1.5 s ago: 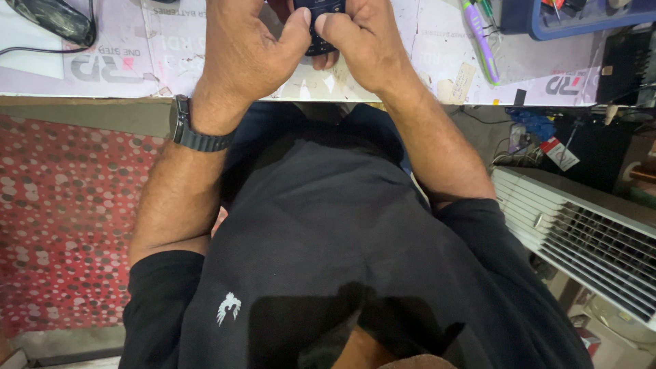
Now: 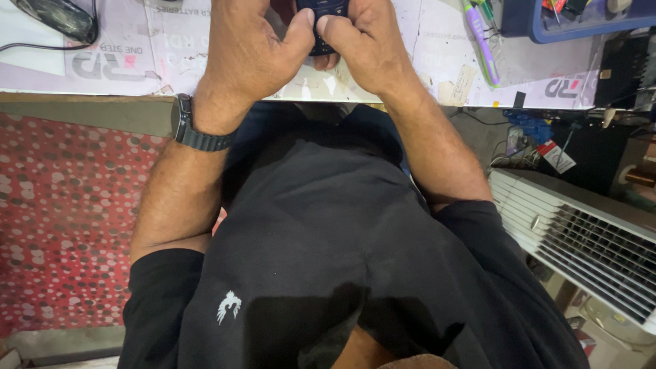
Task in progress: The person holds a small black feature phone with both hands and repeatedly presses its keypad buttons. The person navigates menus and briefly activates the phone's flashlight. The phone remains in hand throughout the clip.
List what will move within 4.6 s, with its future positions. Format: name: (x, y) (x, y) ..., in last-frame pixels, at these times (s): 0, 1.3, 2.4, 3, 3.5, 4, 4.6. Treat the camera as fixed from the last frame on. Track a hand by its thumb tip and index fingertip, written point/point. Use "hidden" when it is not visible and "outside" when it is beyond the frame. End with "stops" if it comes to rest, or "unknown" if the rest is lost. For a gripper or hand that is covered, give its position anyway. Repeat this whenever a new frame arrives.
small black feature phone: (321, 10) (321, 10) (322, 10) (322, 6) (323, 9) outside (321, 10)
left hand: (302, 15)/(297, 7) (302, 16)/(296, 6) (303, 17)/(300, 7) (304, 19)/(295, 7) (301, 22)/(295, 8) (306, 15)/outside (304, 21)/(295, 5)
right hand: (326, 21)/(312, 30) (326, 21)/(312, 30) (328, 27)/(313, 29) (327, 28)/(311, 23) (327, 29)/(311, 22) (320, 27)/outside (326, 30)/(312, 24)

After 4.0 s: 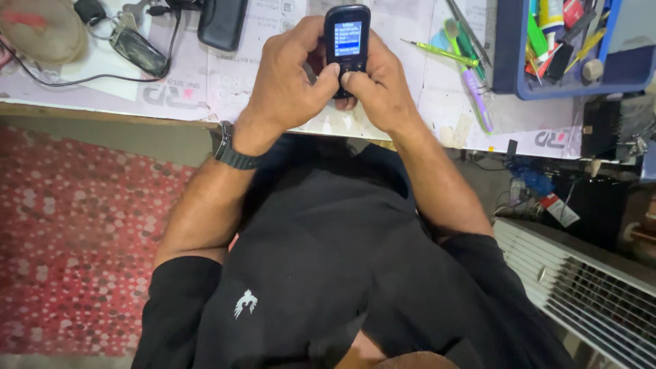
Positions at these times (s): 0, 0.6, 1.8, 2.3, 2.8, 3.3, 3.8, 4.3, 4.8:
small black feature phone: (346, 51) (348, 62) (350, 67) (350, 68) (351, 70) (351, 70) (356, 71) (356, 70) (358, 63)
left hand: (337, 66)/(338, 27) (332, 69)/(327, 57) (334, 69)/(330, 64) (335, 68)/(332, 64) unknown
right hand: (346, 75)/(332, 41) (350, 77)/(339, 72) (353, 79)/(340, 86) (356, 79)/(341, 82) (365, 76)/(343, 80) (359, 82)/(342, 77) (353, 81)/(345, 78) (352, 81)/(345, 77) (350, 79)/(344, 67)

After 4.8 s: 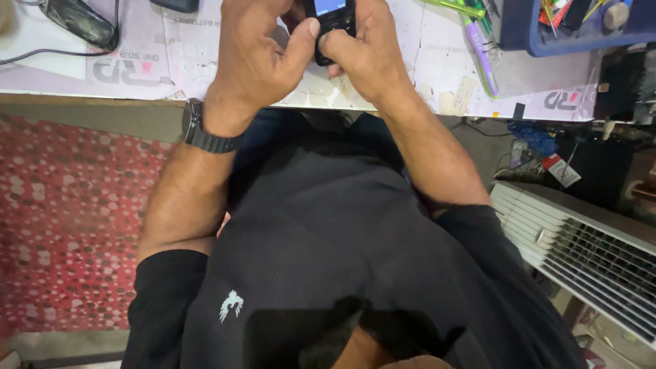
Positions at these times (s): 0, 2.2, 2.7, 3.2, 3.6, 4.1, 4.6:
small black feature phone: (332, 17) (327, 30) (328, 27) stops
right hand: (325, 38)/(317, 24) (336, 38)/(317, 43) stops

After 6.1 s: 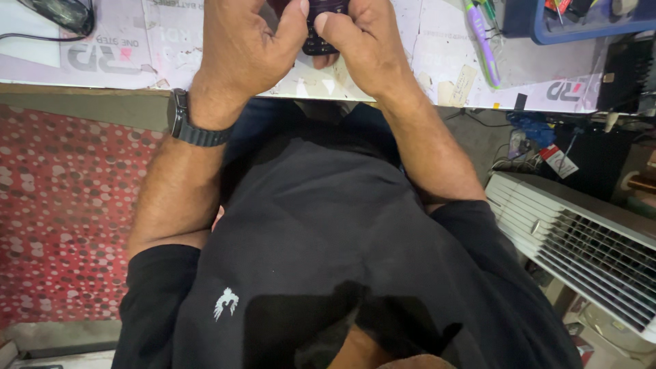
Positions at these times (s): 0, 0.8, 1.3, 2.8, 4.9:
small black feature phone: (325, 8) (327, 11) outside (371, 15) outside
left hand: (296, 2)/outside (295, 5)/(298, 5) (336, 54)/(324, 25) (277, 15)/(278, 18) outside
right hand: (324, 20)/(312, 23) (325, 22)/(310, 27) (367, 11)/outside (378, 6)/(353, 16) outside

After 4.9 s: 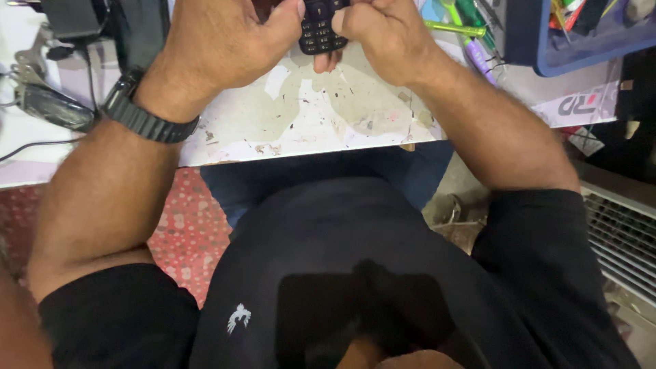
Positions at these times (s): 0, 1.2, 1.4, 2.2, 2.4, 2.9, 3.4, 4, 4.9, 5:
small black feature phone: (322, 9) (327, 3) stops
left hand: (285, 6)/(294, 9) (298, 7)/outside (303, 4)/outside (308, 10)/(302, 2) (307, 8)/(300, 2) (308, 6)/outside (308, 8)/(306, 2) (307, 6)/(306, 7) stops
right hand: (343, 18)/(321, 29) (335, 10)/(317, 19) (338, 11)/(321, 20) (343, 15)/(327, 30) (342, 14)/(323, 26) (335, 14)/(321, 24) (339, 17)/(325, 32) (339, 18)/(324, 30) (335, 9)/(321, 26) (335, 3)/(321, 27)

